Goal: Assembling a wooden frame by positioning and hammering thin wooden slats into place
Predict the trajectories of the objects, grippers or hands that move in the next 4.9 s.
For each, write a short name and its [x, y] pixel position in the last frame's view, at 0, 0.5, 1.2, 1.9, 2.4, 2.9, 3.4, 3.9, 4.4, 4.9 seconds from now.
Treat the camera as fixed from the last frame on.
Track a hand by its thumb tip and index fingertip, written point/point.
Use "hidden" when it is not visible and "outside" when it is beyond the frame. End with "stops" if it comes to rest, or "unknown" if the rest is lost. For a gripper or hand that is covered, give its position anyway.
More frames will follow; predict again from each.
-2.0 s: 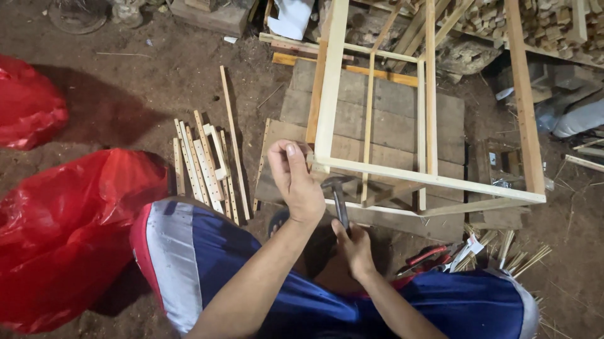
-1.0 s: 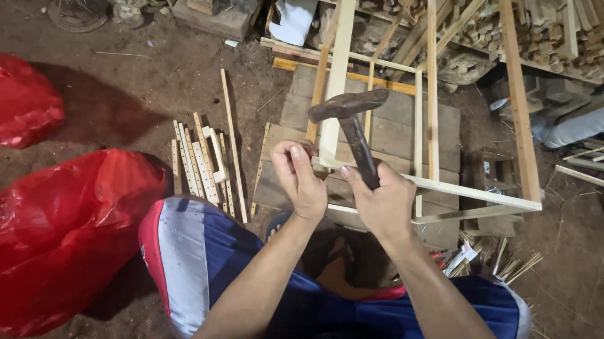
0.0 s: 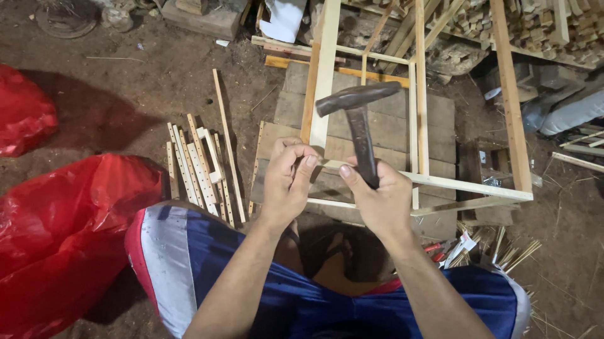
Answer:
dark metal hammer: [360, 129] [367, 162] [355, 131] [350, 131] [352, 132] [357, 146] [406, 171] [369, 171] [354, 167] [338, 201]
left hand: [311, 155]/[318, 158] [316, 161]/[319, 153] [320, 158]/[317, 153] [326, 167]/[327, 157] [325, 166]/[328, 162] [309, 147]/[318, 162] [308, 155]/[317, 156] [309, 154]/[320, 152] [305, 153]/[318, 150] [341, 195]/[338, 191]
right hand: [345, 169]/[348, 166] [378, 208]/[381, 166] [339, 166]/[353, 182] [339, 164]/[343, 166] [341, 164]/[345, 165] [358, 182]/[363, 140] [392, 219]/[402, 173] [378, 211]/[390, 170] [368, 206]/[367, 171] [340, 208]/[338, 204]

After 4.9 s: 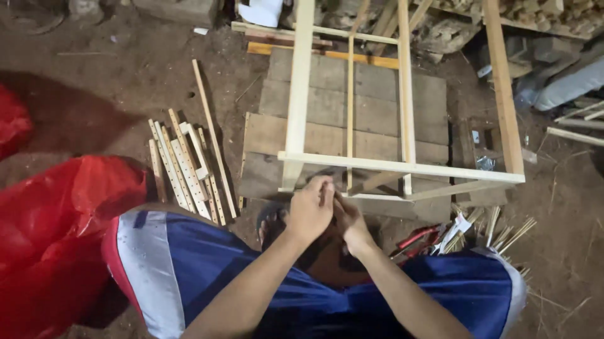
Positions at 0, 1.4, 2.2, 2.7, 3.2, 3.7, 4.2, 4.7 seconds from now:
dark metal hammer: [332, 186] [340, 191] [340, 191] [336, 194] [344, 191] [367, 162] [354, 155] [352, 150]
wooden slat box frame: [392, 92] [392, 92] [392, 92] [392, 92] [392, 92] [409, 84] stops
left hand: [333, 183]/[330, 179] [383, 204]/[379, 199] [334, 192]/[337, 187] [293, 155]/[300, 154] [304, 147]/[307, 144] [298, 157]/[308, 145] [305, 156]/[310, 146] [299, 144]/[305, 125]
right hand: [333, 195]/[332, 191] [424, 202]/[423, 205] [343, 191]/[341, 194] [320, 209]/[340, 202] [340, 212]/[337, 221] [385, 213]/[386, 166] [377, 194]/[368, 152] [379, 189]/[369, 149]

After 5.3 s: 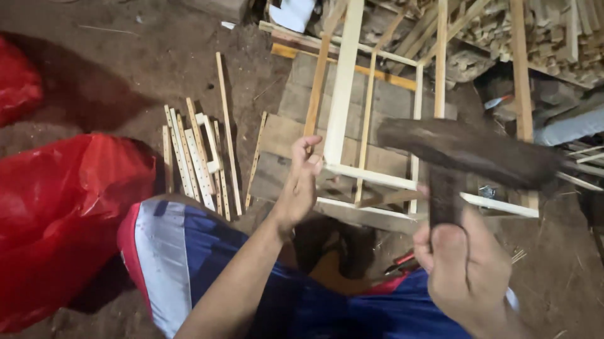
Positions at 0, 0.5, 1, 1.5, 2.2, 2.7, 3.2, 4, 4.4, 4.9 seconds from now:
dark metal hammer: [448, 179] [363, 229] [410, 254] [445, 235] [482, 225] stops
wooden slat box frame: [426, 111] [428, 117] [422, 129] [431, 112] [377, 105] [372, 106] [370, 116] [368, 113] [389, 113] [380, 101]
left hand: [317, 162]/[321, 140] [311, 168]/[313, 149] [400, 215]/[396, 193] [448, 159]/[446, 167] [386, 153]/[389, 165] [369, 148]/[371, 159] [346, 152]/[337, 145] [331, 217]/[332, 210] [291, 180]/[296, 165] [403, 162]/[393, 143]
right hand: [427, 228]/[416, 218] [376, 256]/[363, 248] [384, 248]/[369, 256] [387, 238]/[367, 243] [411, 215]/[409, 216] [392, 214]/[379, 215] [366, 217]/[357, 222] [373, 195]/[363, 193] [349, 201]/[350, 202] [338, 195]/[337, 199]

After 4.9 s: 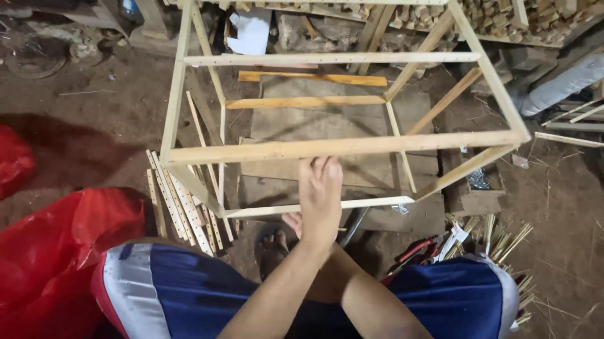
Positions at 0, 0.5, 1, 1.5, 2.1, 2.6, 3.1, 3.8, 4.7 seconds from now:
dark metal hammer: [356, 221] [356, 221] [356, 221] [356, 221] [356, 221] [356, 221] [356, 221] [356, 221] [341, 231]
wooden slat box frame: [330, 108] [341, 121] [347, 128] [342, 121] [337, 120] [342, 116] [382, 119] [368, 126] [354, 127]
left hand: [335, 168]/[326, 151] [316, 158]/[312, 154] [347, 158]/[350, 148] [368, 182]/[360, 173] [368, 224]/[372, 219] [358, 216]/[358, 220] [303, 173]/[312, 178] [273, 161]/[285, 159] [247, 158]/[257, 150]
right hand: [319, 205]/[321, 209] [337, 210]/[337, 213] [367, 237]/[366, 238] [373, 249]/[372, 249] [366, 246]/[364, 245] [344, 227]/[343, 226] [337, 221]/[340, 228] [331, 208]/[331, 217] [333, 246]/[336, 244]

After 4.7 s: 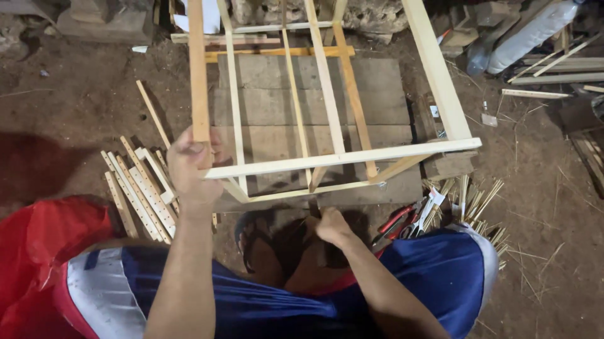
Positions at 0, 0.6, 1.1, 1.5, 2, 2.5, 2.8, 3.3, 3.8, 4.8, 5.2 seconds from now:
dark metal hammer: [314, 209] [335, 192] [341, 203] [341, 203] [341, 203] [341, 203] [341, 203] [341, 203] [341, 203] [396, 203] [386, 171]
wooden slat box frame: [316, 99] [320, 100] [318, 99] [326, 98] [329, 92] [330, 94] [330, 94] [337, 95] [337, 95] [337, 95] [331, 93]
left hand: [206, 145]/[217, 135] [223, 157]/[236, 146] [266, 159]/[237, 130] [336, 181]/[330, 165] [336, 175]/[327, 164] [338, 175]/[328, 163] [338, 174]/[330, 160] [373, 203]/[369, 190] [357, 211]/[360, 210] [341, 162]/[345, 157] [338, 162]/[340, 161]
right hand: [315, 224]/[318, 221] [325, 208]/[342, 205] [326, 188]/[332, 181] [329, 184]/[328, 181] [356, 198]/[357, 200] [381, 188]/[381, 188] [388, 184]/[386, 186] [379, 190]/[373, 187] [353, 208]/[356, 200] [379, 245]/[385, 216] [411, 227]/[406, 178]

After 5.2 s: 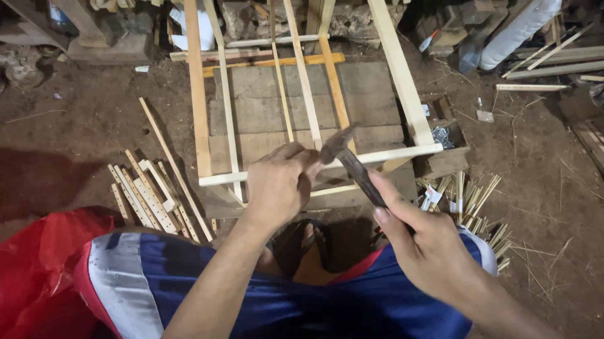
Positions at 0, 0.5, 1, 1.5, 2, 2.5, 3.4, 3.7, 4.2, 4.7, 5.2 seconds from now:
dark metal hammer: [354, 168] [369, 159] [359, 165] [362, 162] [365, 162] [348, 166] [356, 188] [344, 218] [355, 191] [341, 193] [341, 193]
wooden slat box frame: [303, 97] [302, 97] [303, 99] [300, 96] [301, 98] [302, 96] [298, 99] [279, 100] [240, 101] [237, 102] [242, 97]
left hand: [313, 162]/[316, 161] [318, 177]/[301, 158] [322, 173]/[299, 160] [318, 169]/[304, 164] [320, 174]/[301, 169] [322, 176]/[299, 168] [317, 173]/[298, 166] [287, 162]/[279, 154] [286, 174]/[232, 134] [337, 161]/[329, 144] [348, 165]/[336, 145]
right hand: [382, 220]/[375, 173] [389, 216]/[387, 169] [381, 216]/[378, 171] [382, 222]/[382, 171] [382, 224]/[386, 170] [370, 220]/[367, 172] [373, 236]/[371, 197] [357, 251]/[355, 221] [356, 200]/[357, 193] [350, 181]/[355, 186] [368, 177]/[370, 180]

